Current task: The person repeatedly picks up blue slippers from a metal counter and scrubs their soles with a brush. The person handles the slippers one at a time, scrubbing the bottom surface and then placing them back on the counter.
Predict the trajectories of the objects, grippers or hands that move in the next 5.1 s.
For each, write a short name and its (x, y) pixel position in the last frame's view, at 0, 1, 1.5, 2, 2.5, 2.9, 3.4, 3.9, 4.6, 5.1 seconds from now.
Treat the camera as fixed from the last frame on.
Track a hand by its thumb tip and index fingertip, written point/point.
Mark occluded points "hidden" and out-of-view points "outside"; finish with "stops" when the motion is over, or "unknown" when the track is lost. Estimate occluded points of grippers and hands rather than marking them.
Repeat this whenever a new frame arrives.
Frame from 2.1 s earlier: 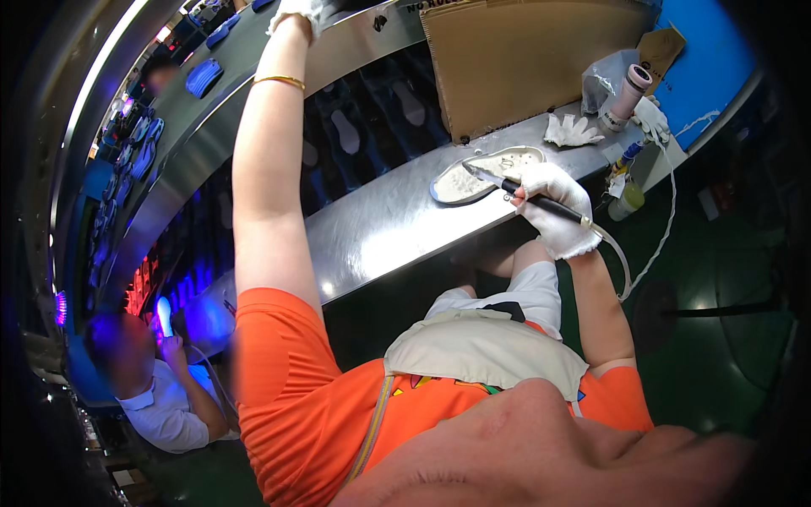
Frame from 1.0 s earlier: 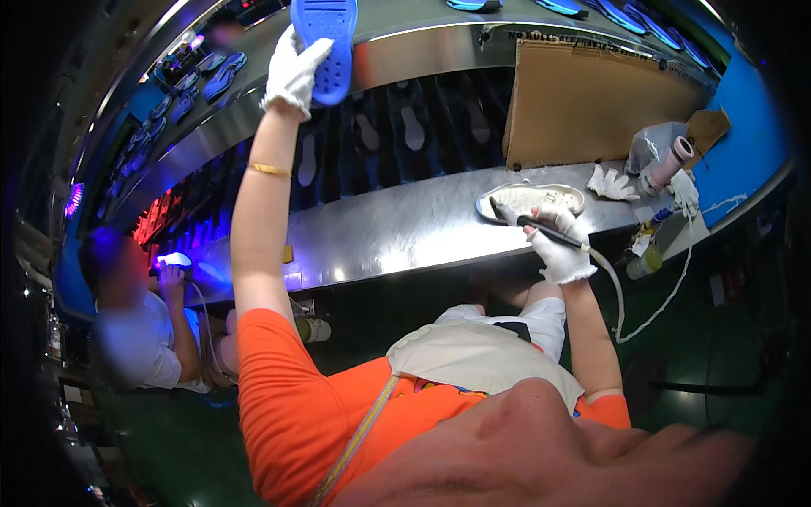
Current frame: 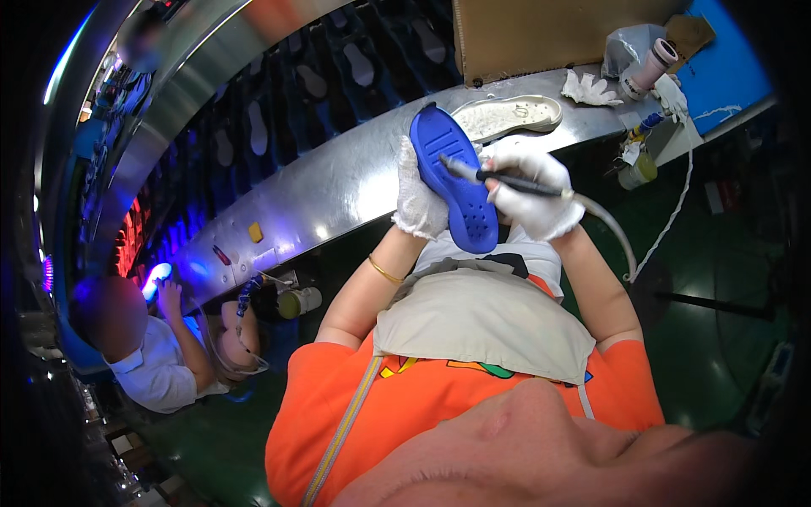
black-handled brush with hose: (509, 181) (494, 225) (512, 200) (484, 185) (488, 180) (480, 184) (489, 163) (501, 159) (502, 176) (476, 207)
blue slipper sole: (455, 177) (453, 194) (450, 169) (390, 119) (424, 112) (434, 128) (426, 135) (379, 141) (449, 180) (425, 156)
left hand: (399, 140)/(453, 130) (406, 147)/(462, 149) (395, 160)/(477, 158) (332, 141)/(416, 92) (368, 115)/(442, 102) (423, 93)/(448, 113) (421, 92)/(444, 117) (333, 109)/(388, 104) (402, 149)/(449, 140) (377, 135)/(428, 122)
right hand: (492, 183)/(489, 166) (480, 224)/(479, 209) (491, 206)/(495, 196) (468, 185)/(470, 179) (474, 197)/(472, 187) (468, 199)/(466, 191) (478, 179)/(474, 173) (488, 169)/(488, 150) (478, 184)/(478, 165) (459, 212)/(458, 193)

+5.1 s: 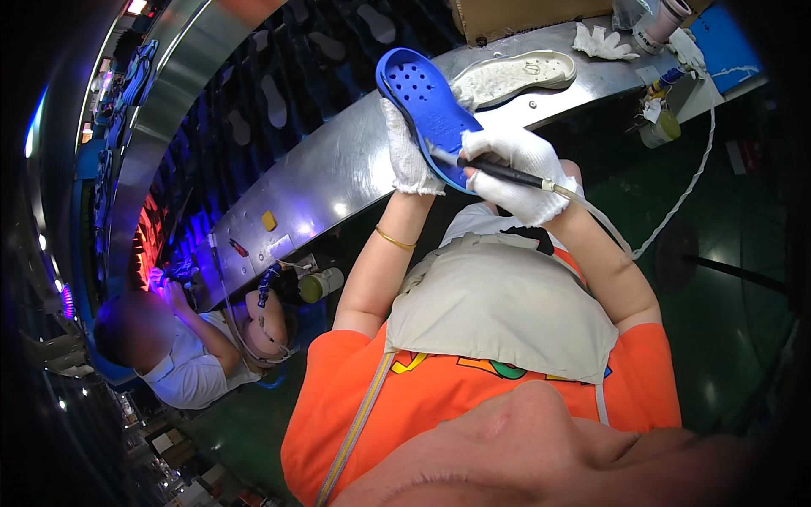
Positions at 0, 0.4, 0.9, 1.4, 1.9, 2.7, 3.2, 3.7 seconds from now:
black-handled brush with hose: (494, 170) (514, 130) (494, 165) (501, 165) (485, 161) (510, 146) (507, 132) (491, 142)
blue slipper sole: (433, 119) (439, 98) (418, 81) (419, 76) (445, 81) (466, 125) (448, 98) (441, 106)
left hand: (380, 103)/(434, 84) (380, 114)/(439, 88) (364, 106)/(413, 74) (358, 86)/(424, 62) (391, 63)/(452, 63) (450, 86)/(470, 104) (401, 77)/(455, 81) (401, 104)/(440, 91)
right hand: (476, 176)/(472, 155) (491, 141)/(490, 130) (476, 175)/(475, 163) (483, 177)/(482, 171) (475, 174)/(472, 166) (506, 167)/(495, 157) (491, 153)/(487, 143) (467, 153)/(467, 148)

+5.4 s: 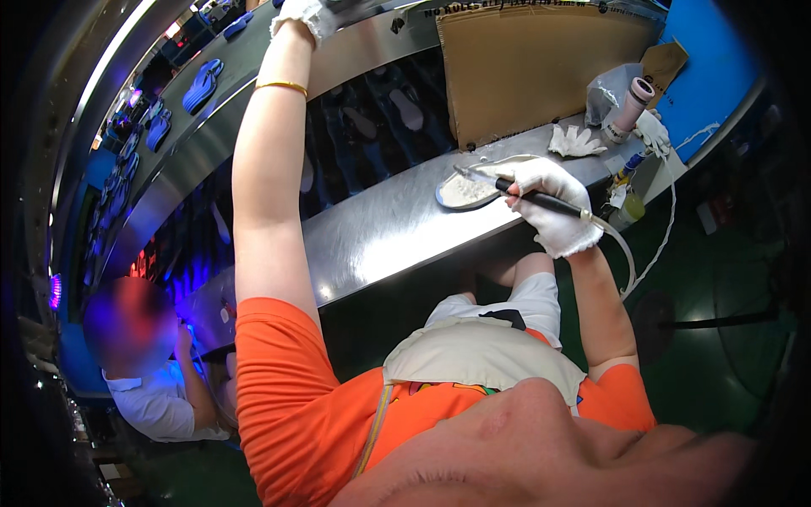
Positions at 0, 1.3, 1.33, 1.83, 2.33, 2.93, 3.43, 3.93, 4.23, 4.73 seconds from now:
black-handled brush with hose: (527, 194) (517, 212) (517, 212) (497, 230) (496, 224) (481, 267) (492, 289) (478, 260) (477, 248) (474, 255)
blue slipper sole: (201, 85) (271, 103) (289, 129) (454, 264) (453, 254) (442, 261) (450, 273) (399, 215) (388, 199) (425, 200)
left hand: outside (271, 109)/(278, 98) (286, 125)/(296, 115) (399, 215)/(464, 211) (412, 222)/(451, 204) (396, 217)/(444, 213) (414, 252)/(465, 257) (350, 222)/(423, 190) (330, 220)/(409, 171) (380, 194)/(439, 187)
right hand: (513, 201)/(515, 191) (506, 214)/(506, 195) (507, 214)/(507, 195) (483, 234)/(486, 217) (479, 229)/(484, 215) (468, 273)/(466, 258) (477, 295)/(482, 284) (462, 265)/(464, 258) (465, 250)/(467, 243) (466, 269)/(464, 262)

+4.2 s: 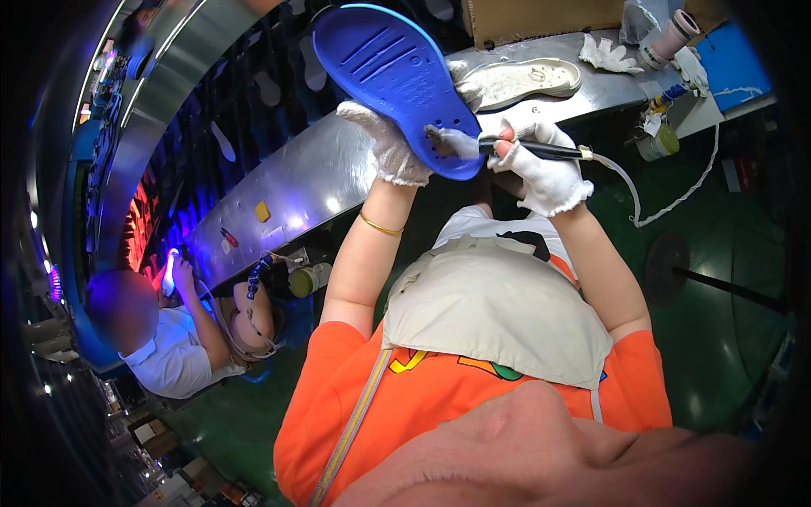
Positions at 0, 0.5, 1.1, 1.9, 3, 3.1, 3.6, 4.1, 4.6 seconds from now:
black-handled brush with hose: (513, 147) (509, 155) (510, 158) (532, 135) (505, 178) (506, 171) (503, 169) (504, 164) (509, 174)
blue slipper sole: (400, 89) (447, 89) (448, 106) (448, 148) (447, 121) (440, 120) (441, 93) (442, 82) (439, 77)
left hand: (329, 119)/(425, 58) (389, 82)/(463, 77) (441, 62)/(467, 87) (414, 109)/(462, 105) (391, 97)/(454, 86) (383, 96)/(444, 83) (384, 103)/(448, 80) (377, 91)/(445, 71) (374, 75)/(453, 65)
right hand: (499, 149)/(500, 140) (499, 171)/(497, 163) (496, 173)/(494, 170) (515, 139)/(513, 124) (483, 180)/(482, 166) (484, 178)/(481, 165) (483, 178)/(485, 166) (484, 174)/(484, 165) (489, 186)/(486, 176)

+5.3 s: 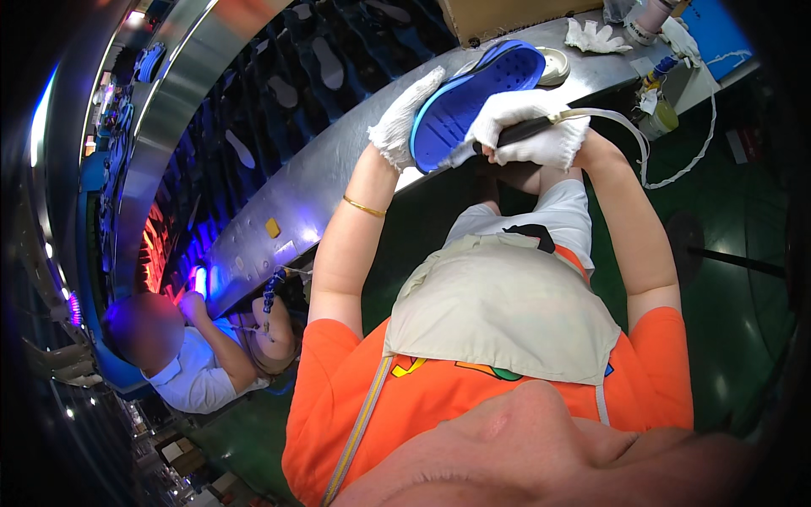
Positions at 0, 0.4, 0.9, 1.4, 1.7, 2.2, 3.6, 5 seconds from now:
black-handled brush with hose: (509, 134) (520, 128) (494, 130) (480, 136) (507, 80) (503, 77) (509, 93) (478, 127)
blue slipper sole: (471, 101) (461, 102) (430, 92) (438, 100) (449, 102) (428, 92) hidden hidden
blue slipper sole: (151, 61) (151, 61) (151, 61) (151, 61) (151, 61) (151, 61) (138, 47) (430, 181)
left hand: (436, 72)/(467, 84) (421, 75)/(459, 83) (387, 98)/(435, 80) (399, 107)/(440, 92) (409, 106)/(450, 84) (383, 87)/(435, 71) (151, 46)/(137, 67) (360, 136)/(428, 118)
right hand: (502, 158)/(493, 148) (509, 151)/(502, 141) (471, 139)/(471, 134) (456, 142)/(455, 134) (481, 78)/(482, 73) (480, 89)/(476, 72) (494, 110)/(492, 53) (459, 137)/(458, 124)

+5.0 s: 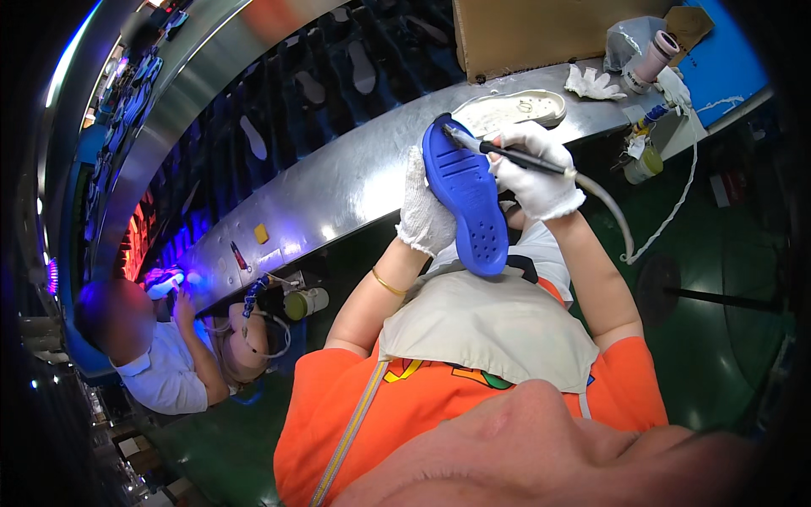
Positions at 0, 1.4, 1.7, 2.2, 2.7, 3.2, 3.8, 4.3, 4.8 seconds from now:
black-handled brush with hose: (512, 153) (495, 225) (513, 218) (501, 183) (495, 185) (496, 189) (506, 163) (517, 162) (520, 167)
blue slipper sole: (466, 195) (453, 208) (464, 195) (410, 139) (418, 111) (445, 129) (444, 133) (429, 167) (469, 177)
left hand: (408, 147)/(467, 141) (402, 160)/(453, 161) (421, 175)/(482, 181) (362, 147)/(425, 112) (361, 132)/(443, 100) (425, 94)/(461, 117) (435, 92)/(461, 110) (404, 132)/(448, 138) (422, 145)/(473, 136)
right hand: (495, 160)/(496, 149) (482, 233)/(483, 222) (496, 223)/(500, 214) (479, 194)/(481, 187) (478, 198)/(478, 189) (484, 204)/(478, 198) (498, 179)/(491, 173) (501, 170)/(501, 153) (500, 173)/(497, 156)

